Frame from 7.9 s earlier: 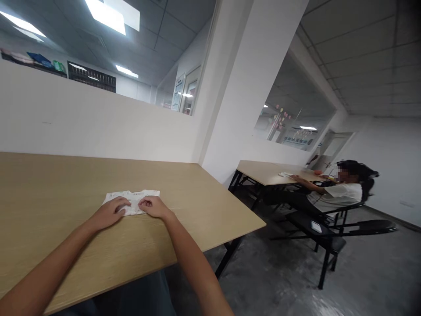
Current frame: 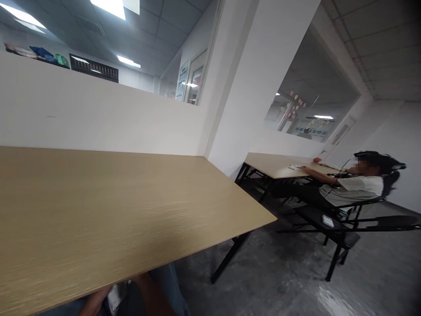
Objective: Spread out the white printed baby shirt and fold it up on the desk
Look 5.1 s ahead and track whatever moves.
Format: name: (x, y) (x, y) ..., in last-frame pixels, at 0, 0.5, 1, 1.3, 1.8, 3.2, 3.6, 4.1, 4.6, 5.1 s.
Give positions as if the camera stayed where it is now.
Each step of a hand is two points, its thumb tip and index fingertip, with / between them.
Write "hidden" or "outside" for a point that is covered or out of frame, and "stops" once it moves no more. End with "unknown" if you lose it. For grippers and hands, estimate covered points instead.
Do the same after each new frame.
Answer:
white printed baby shirt: (116, 297) (103, 306) outside outside outside outside (111, 258) (135, 212) (129, 212) (127, 212)
left hand: (115, 269)/(113, 266) (93, 292)/(93, 297) outside outside outside outside (35, 197)/(43, 203) (98, 190)/(99, 192) (97, 194)/(94, 199) (98, 195)/(94, 200)

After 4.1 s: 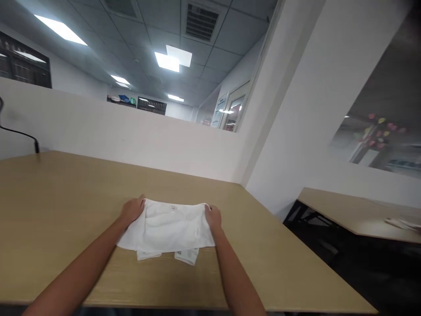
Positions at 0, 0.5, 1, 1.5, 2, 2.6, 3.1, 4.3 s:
white printed baby shirt: (168, 228) (164, 227) (163, 226) (161, 225) (180, 227) (174, 229) (173, 229) (177, 217)
left hand: (144, 199)/(143, 200) (143, 202)/(139, 206) (144, 204)/(140, 207) (140, 200)/(135, 205) (171, 191)/(171, 197) unknown
right hand: (207, 204)/(205, 211) (207, 209)/(210, 216) (208, 207)/(209, 213) (209, 210)/(211, 213) (213, 206)/(217, 215) (196, 205)/(194, 207) (202, 230)/(206, 233) (207, 227)/(207, 225)

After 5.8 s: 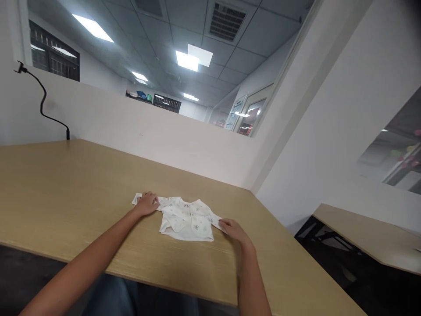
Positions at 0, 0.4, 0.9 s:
right hand: (221, 220)/(219, 225) (219, 216)/(219, 213) (222, 209)/(216, 211)

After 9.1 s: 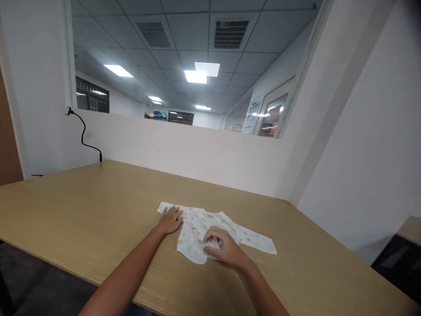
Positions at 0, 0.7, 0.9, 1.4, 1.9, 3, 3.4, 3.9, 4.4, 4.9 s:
white printed baby shirt: (205, 233) (205, 235) (205, 233) (205, 233) (206, 233) (207, 236) (206, 236) (206, 236) (207, 238) (210, 242)
left hand: (182, 217)/(184, 212) (182, 216)/(183, 212) (182, 217)/(183, 212) (182, 217)/(182, 212) (182, 217)/(182, 212) (183, 217)/(182, 213) (182, 217)/(183, 214) (202, 228)/(204, 219) (192, 217)/(192, 217) (203, 231)/(206, 225)
right hand: (206, 248)/(204, 245) (222, 255)/(221, 255) (221, 252)/(220, 251) (223, 248)/(222, 253) (224, 258)/(215, 260) (226, 265)/(225, 266) (218, 240)/(215, 229) (213, 241)/(211, 233) (212, 258)/(211, 268) (216, 234)/(213, 226)

